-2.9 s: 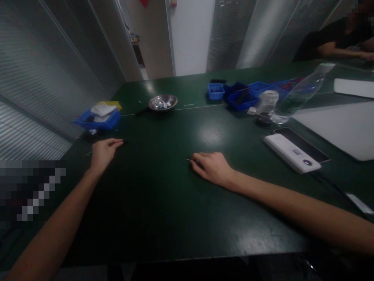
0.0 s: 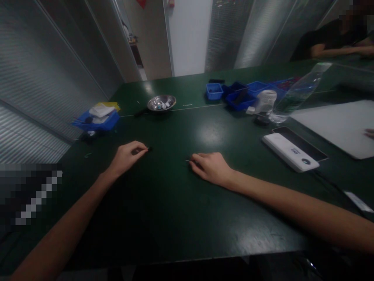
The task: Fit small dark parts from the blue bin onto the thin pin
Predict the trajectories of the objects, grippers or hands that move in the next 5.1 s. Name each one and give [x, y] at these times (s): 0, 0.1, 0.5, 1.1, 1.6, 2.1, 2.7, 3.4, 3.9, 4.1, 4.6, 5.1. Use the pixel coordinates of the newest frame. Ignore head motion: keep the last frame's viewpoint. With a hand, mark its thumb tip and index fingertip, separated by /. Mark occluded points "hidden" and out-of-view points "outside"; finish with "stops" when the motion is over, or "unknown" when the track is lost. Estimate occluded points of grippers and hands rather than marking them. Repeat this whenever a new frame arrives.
thin metal pin tool: [188, 162] [186, 168] [185, 171] [185, 171] [185, 174] [184, 177] [186, 165] stops
small dark part: [149, 149] [168, 162] [178, 172] [179, 173] [179, 174] [180, 173] [183, 196] [123, 145] [113, 145] stops
left hand: [146, 152]/[147, 151] [163, 166]/[167, 164] [173, 177]/[176, 174] [175, 176]/[177, 174] [177, 180]/[180, 176] [178, 177]/[181, 175] [175, 204]/[183, 200] [121, 150]/[123, 145] [109, 146]/[111, 141] [111, 145]/[111, 142] [109, 144]/[108, 140] [115, 144]/[114, 138]
right hand: [192, 165]/[194, 165] [191, 172]/[192, 171] [191, 175]/[191, 174] [191, 175]/[191, 173] [190, 176]/[190, 175] [190, 180]/[190, 178] [192, 169]/[191, 167] stops

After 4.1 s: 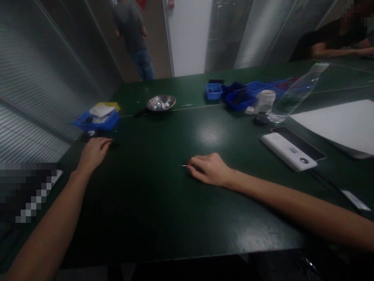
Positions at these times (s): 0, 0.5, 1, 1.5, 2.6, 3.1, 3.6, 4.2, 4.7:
left hand: [111, 145]/[111, 142] [110, 144]/[108, 140] [116, 144]/[114, 138] [114, 145]/[115, 140] [116, 147]/[120, 143] [119, 146]/[122, 141] stops

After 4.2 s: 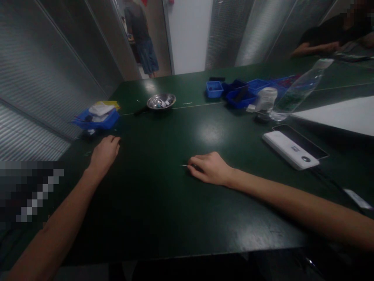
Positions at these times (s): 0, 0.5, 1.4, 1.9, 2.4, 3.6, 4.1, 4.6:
small dark part: hidden hidden hidden hidden [114, 144] [172, 166] [177, 168] [177, 166]
left hand: [119, 146]/[122, 140] [119, 146]/[123, 139] [119, 145]/[121, 141] [118, 147]/[121, 140] [117, 143]/[119, 141] [173, 171]/[176, 166] [179, 176]/[182, 168] [178, 172]/[181, 160]

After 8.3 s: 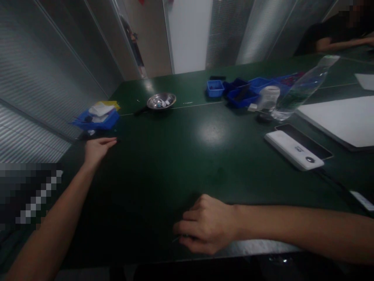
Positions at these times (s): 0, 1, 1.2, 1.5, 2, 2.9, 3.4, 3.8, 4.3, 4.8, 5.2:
thin metal pin tool: [176, 239] [178, 241] [177, 241] [177, 236] [183, 189] [188, 176] [184, 177] stops
small dark part: hidden hidden hidden [116, 141] [165, 155] [177, 175] [175, 175] [176, 175] [176, 176] [177, 176] [158, 160]
right hand: [185, 247]/[176, 232] [186, 247]/[188, 236] [186, 248]/[188, 236] [185, 243]/[189, 233] [189, 196]/[188, 190] [195, 178]/[195, 178] [191, 181]/[188, 177] [190, 179]/[185, 173] [190, 181]/[187, 177] stops

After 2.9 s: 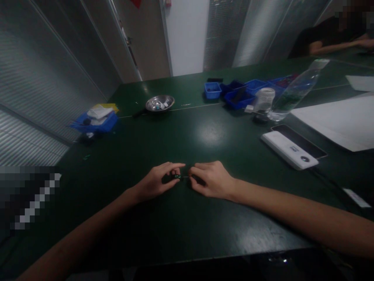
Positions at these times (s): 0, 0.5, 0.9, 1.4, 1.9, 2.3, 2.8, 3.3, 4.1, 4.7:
small dark part: [175, 176] [174, 176] [175, 176] [175, 177] [176, 177] [157, 162] [112, 145] [112, 144] [112, 144] hidden
left hand: [177, 182]/[185, 166] [179, 182]/[186, 166] [180, 183]/[187, 166] [179, 184]/[187, 166] [177, 184]/[186, 165] [154, 165]/[159, 159] [113, 148]/[109, 144] [109, 152]/[103, 153] [105, 148]/[100, 147] [115, 144]/[111, 142]
right hand: [194, 179]/[193, 179] [190, 182]/[187, 178] [188, 180]/[184, 174] [189, 182]/[185, 178] stops

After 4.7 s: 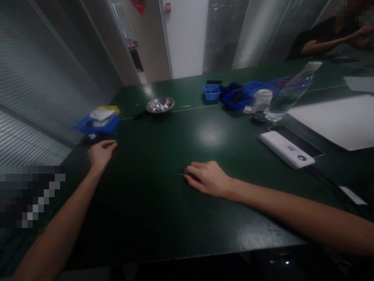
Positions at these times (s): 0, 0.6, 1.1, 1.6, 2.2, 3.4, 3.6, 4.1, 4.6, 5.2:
small dark part: hidden hidden hidden [154, 152] [174, 172] [173, 178] [172, 176] [119, 144] [116, 144] [113, 145]
left hand: [117, 145]/[113, 142] [117, 144]/[111, 143] [119, 146]/[117, 146] [152, 156]/[153, 152] [173, 178]/[181, 166] [178, 185]/[187, 168] [171, 181]/[181, 165] [119, 147]/[120, 141] [113, 149]/[114, 147] [107, 145]/[107, 142]

